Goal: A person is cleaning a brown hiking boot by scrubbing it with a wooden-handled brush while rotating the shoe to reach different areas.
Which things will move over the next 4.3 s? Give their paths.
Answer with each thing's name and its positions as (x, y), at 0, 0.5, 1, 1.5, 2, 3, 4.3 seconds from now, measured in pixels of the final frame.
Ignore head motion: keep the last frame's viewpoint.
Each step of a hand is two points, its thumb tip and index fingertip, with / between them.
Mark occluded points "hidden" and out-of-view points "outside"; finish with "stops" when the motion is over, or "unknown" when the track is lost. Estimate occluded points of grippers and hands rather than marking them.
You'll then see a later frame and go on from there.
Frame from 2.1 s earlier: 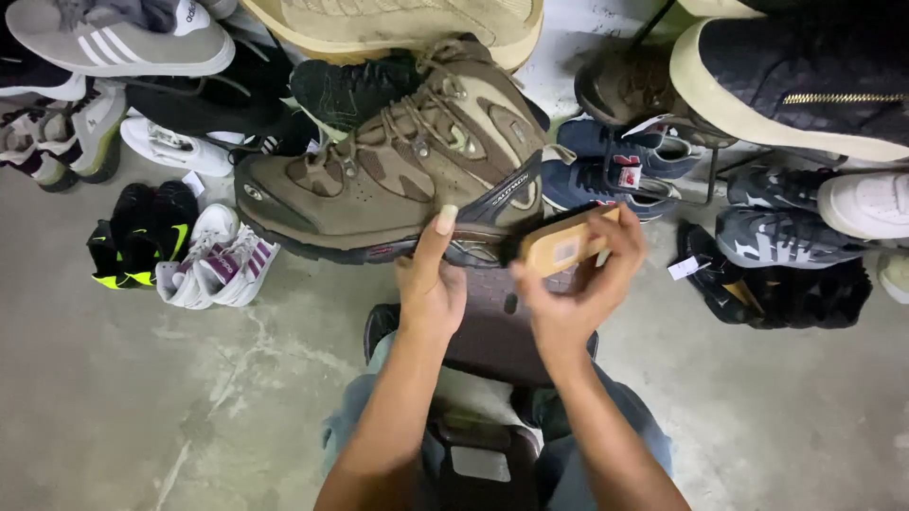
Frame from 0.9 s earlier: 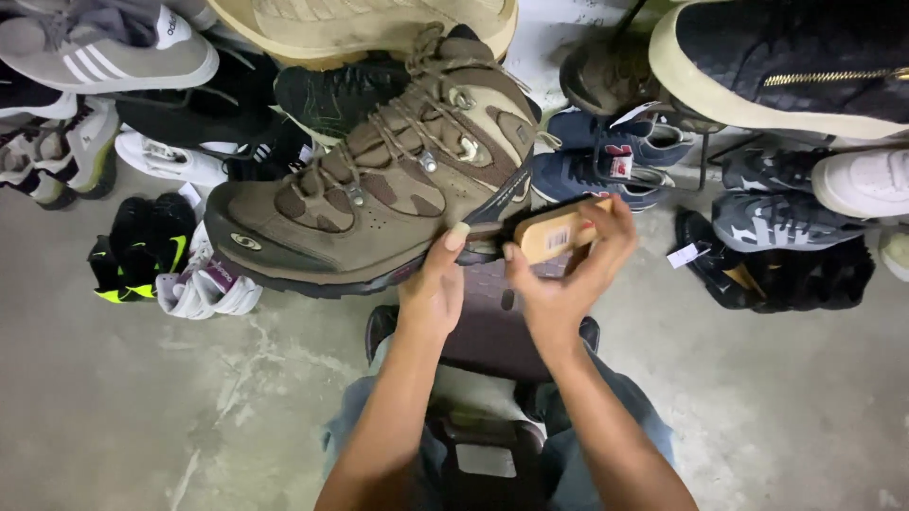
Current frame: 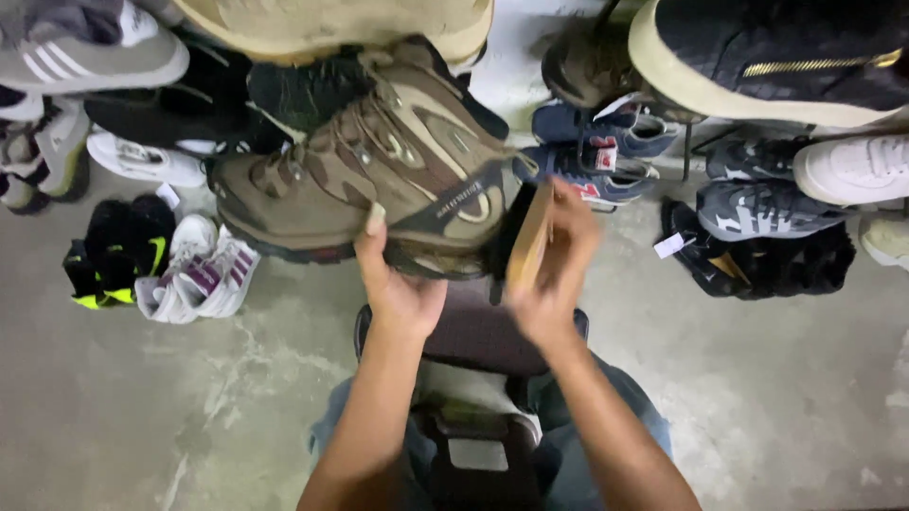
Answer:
brown hiking boot: (376, 173) (380, 174) (364, 176) (346, 183) (334, 199) (348, 198) (350, 204)
wooden shoe brush: (525, 238) (515, 246) (515, 230) (495, 244) (472, 265) (480, 274) (525, 237)
left hand: (368, 215)/(397, 181) (361, 222)/(388, 187) (361, 223)/(379, 189) (365, 221)/(374, 192) (358, 232)/(374, 205) (414, 244)/(384, 218) (435, 253)/(414, 233)
right hand: (500, 295)/(546, 206) (499, 320)/(539, 208) (509, 241)/(530, 207) (470, 255)/(515, 204) (435, 311)/(483, 220) (426, 321)/(501, 252) (464, 262)/(539, 226)

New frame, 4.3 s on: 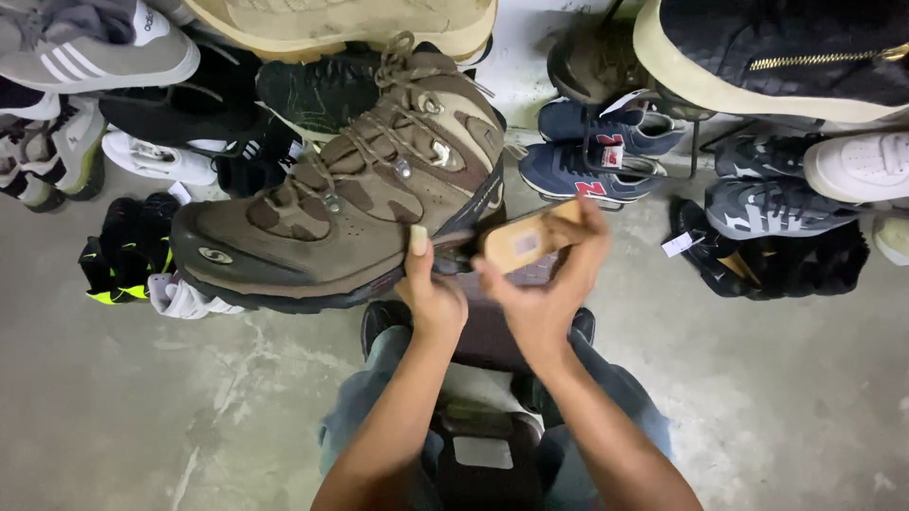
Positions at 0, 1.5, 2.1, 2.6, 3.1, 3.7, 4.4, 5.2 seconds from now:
brown hiking boot: (355, 202) (374, 187) (381, 185) (383, 192) (386, 182) (383, 187) (413, 180) (413, 180)
wooden shoe brush: (530, 237) (517, 255) (504, 265) (531, 243) (512, 251) (517, 249) (530, 257) (558, 238)
left hand: (440, 251)/(419, 232) (420, 233)/(426, 236) (452, 248)/(398, 224) (455, 246)/(386, 216) (455, 236)/(385, 205) (458, 236)/(384, 204) (475, 243)/(419, 204) (464, 243)/(443, 215)
right hand: (467, 262)/(544, 226) (449, 301)/(537, 233) (441, 315)/(542, 239) (459, 291)/(548, 251) (451, 302)/(524, 240) (455, 297)/(518, 243) (447, 309)/(575, 227) (486, 272)/(590, 244)

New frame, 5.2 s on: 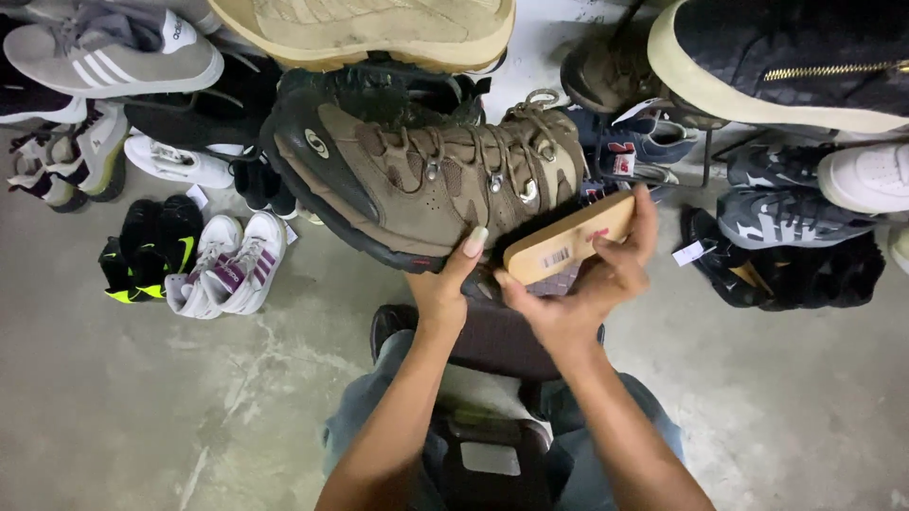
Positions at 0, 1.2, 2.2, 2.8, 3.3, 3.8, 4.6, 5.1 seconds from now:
brown hiking boot: (426, 182) (401, 177) (398, 175) (393, 175) (387, 171) (392, 181) stops
wooden shoe brush: (568, 238) (538, 242) (475, 284) (480, 282) (528, 238) (479, 280) (507, 267) (526, 241)
left hand: (475, 244)/(454, 216) (454, 234)/(393, 206) (448, 230)/(399, 202) (445, 228)/(389, 201) (439, 219)/(383, 193) (430, 223)/(391, 208) (433, 235)/(413, 223) (463, 244)/(451, 213)
right hand: (496, 271)/(599, 244) (470, 296)/(583, 204) (430, 353)/(514, 250) (431, 347)/(524, 229) (470, 293)/(578, 198) (435, 347)/(521, 231) (448, 332)/(559, 221) (464, 289)/(578, 200)

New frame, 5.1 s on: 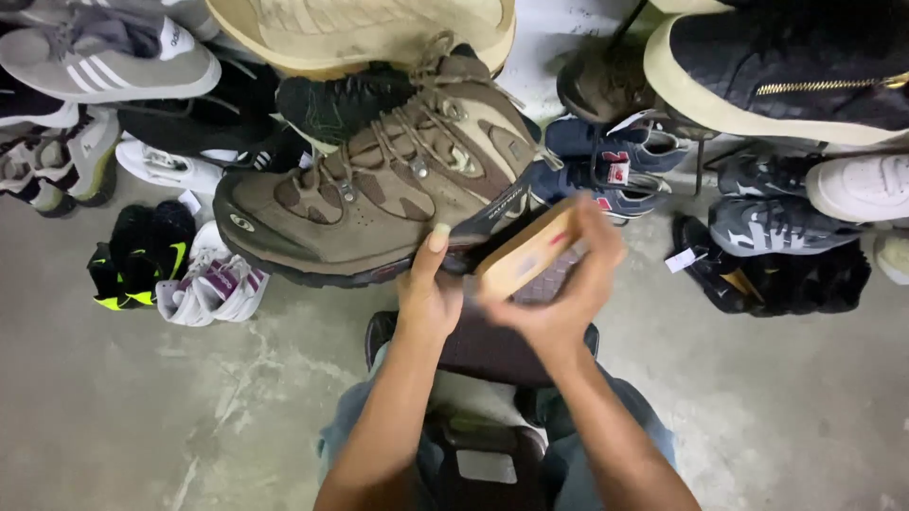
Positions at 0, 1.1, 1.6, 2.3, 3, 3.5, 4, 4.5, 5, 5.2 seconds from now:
brown hiking boot: (391, 185) (377, 182) (380, 187) (372, 185) (372, 182) (383, 172) (380, 180) (388, 179) (396, 182) (401, 174)
wooden shoe brush: (528, 248) (516, 267) (550, 244) (518, 267) (504, 269) (534, 254) (536, 235) (522, 253) (510, 271) (535, 244)
left hand: (463, 250)/(451, 219) (417, 232)/(440, 222) (433, 247)/(445, 231) (415, 241)/(445, 223) (383, 228)/(410, 193) (387, 229)/(403, 189) (382, 228)/(393, 188) (384, 230)/(402, 196) (377, 224)/(401, 192) (378, 224)/(397, 195)
right hand: (467, 295)/(580, 209) (457, 333)/(562, 217) (490, 276)/(593, 211) (460, 329)/(568, 211) (457, 341)/(545, 218) (492, 309)/(565, 208) (502, 272)/(561, 203) (475, 312)/(556, 203) (457, 338)/(553, 214) (489, 296)/(579, 209)

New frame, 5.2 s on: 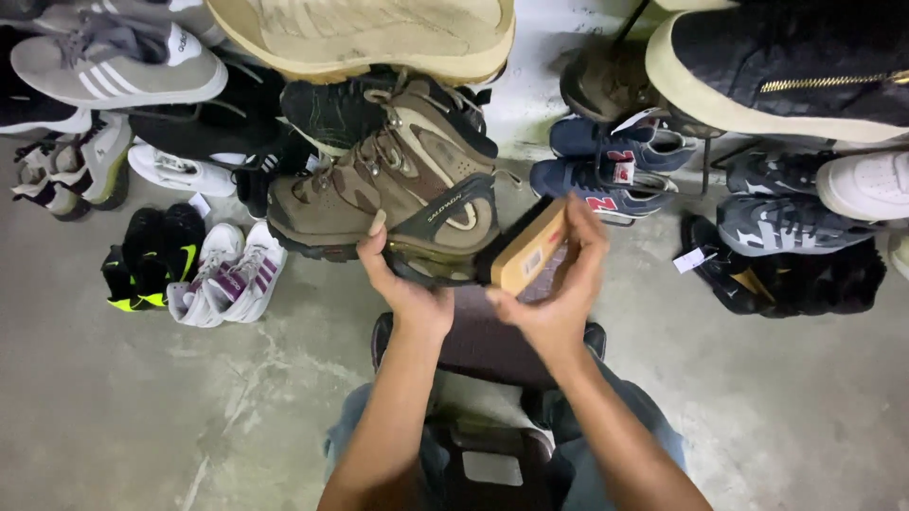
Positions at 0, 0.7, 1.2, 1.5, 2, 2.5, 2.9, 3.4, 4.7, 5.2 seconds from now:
brown hiking boot: (395, 182) (378, 190) (379, 189) (375, 191) (377, 190) (376, 193) (383, 194) (392, 194) (389, 193) (377, 196)
wooden shoe brush: (525, 247) (497, 276) (515, 253) (514, 266) (502, 258) (503, 260) (508, 257) (508, 251) (514, 262) (511, 269)
left hand: (372, 230)/(392, 202) (365, 235)/(385, 202) (364, 237)/(378, 205) (357, 245)/(371, 207) (355, 238)/(369, 199) (357, 240)/(373, 200) (358, 241)/(373, 200) (359, 243)/(382, 197) (354, 241)/(374, 199) (352, 244)/(370, 204)
right hand: (481, 299)/(568, 212) (453, 337)/(527, 224) (505, 269)/(539, 227) (519, 256)/(529, 231) (511, 255)/(507, 240) (503, 268)/(503, 233) (515, 282)/(510, 227) (499, 271)/(513, 229) (532, 293)/(507, 225) (496, 327)/(517, 228)

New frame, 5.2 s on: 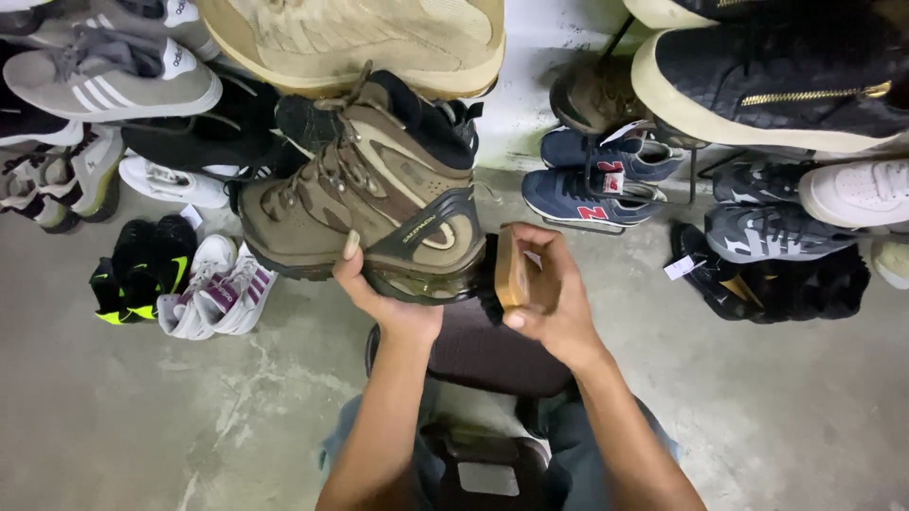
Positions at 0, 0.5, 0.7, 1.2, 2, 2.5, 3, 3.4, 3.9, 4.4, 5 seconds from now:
brown hiking boot: (372, 199) (369, 195) (366, 193) (351, 197) (324, 220) (322, 224) (329, 214) (327, 218) (351, 202) (361, 197) (367, 199)
wooden shoe brush: (506, 273) (508, 271) (513, 255) (512, 257) (496, 275) (493, 279) (521, 248) (489, 272) (512, 243) stops
left hand: (346, 246)/(366, 207) (342, 246)/(364, 204) (340, 249)/(362, 203) (345, 255)/(359, 212) (368, 268)/(390, 255) (371, 272)/(392, 266) (378, 269)/(402, 258) (363, 267)/(366, 244) (354, 256)/(358, 223) (356, 248)/(361, 220) (340, 247)/(358, 209)
right hand: (491, 331)/(513, 232) (479, 337)/(524, 231) (493, 287)/(535, 227) (486, 292)/(533, 232) (451, 339)/(534, 229) (449, 333)/(532, 236) (483, 281)/(556, 222) (450, 338)/(521, 227) (489, 271)/(529, 219) (503, 250)/(524, 219) (504, 256)/(521, 216)

